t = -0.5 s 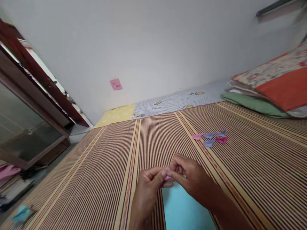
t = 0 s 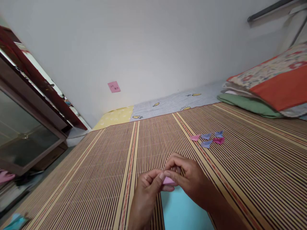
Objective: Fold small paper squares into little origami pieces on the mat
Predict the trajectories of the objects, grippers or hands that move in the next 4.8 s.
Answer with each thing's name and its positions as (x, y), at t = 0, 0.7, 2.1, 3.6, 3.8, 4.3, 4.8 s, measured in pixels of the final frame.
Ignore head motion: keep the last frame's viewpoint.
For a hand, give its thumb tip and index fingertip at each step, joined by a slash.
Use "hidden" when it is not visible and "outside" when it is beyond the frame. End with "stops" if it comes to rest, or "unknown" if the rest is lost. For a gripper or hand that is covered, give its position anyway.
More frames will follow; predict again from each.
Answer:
pink folded paper triangle: (168, 180) (171, 170) (168, 168) (166, 166) stops
left hand: (167, 171)/(174, 174) (174, 171)/(174, 172) (164, 167)/(167, 174) (169, 166)/(172, 175) (166, 166)/(172, 178) (163, 166)/(173, 184) (159, 168)/(165, 182)
right hand: (165, 170)/(166, 174) (172, 159)/(175, 167) (171, 161)/(166, 166) (169, 163)/(173, 175) (169, 164)/(174, 175) (168, 168)/(176, 177) (174, 164)/(180, 174)

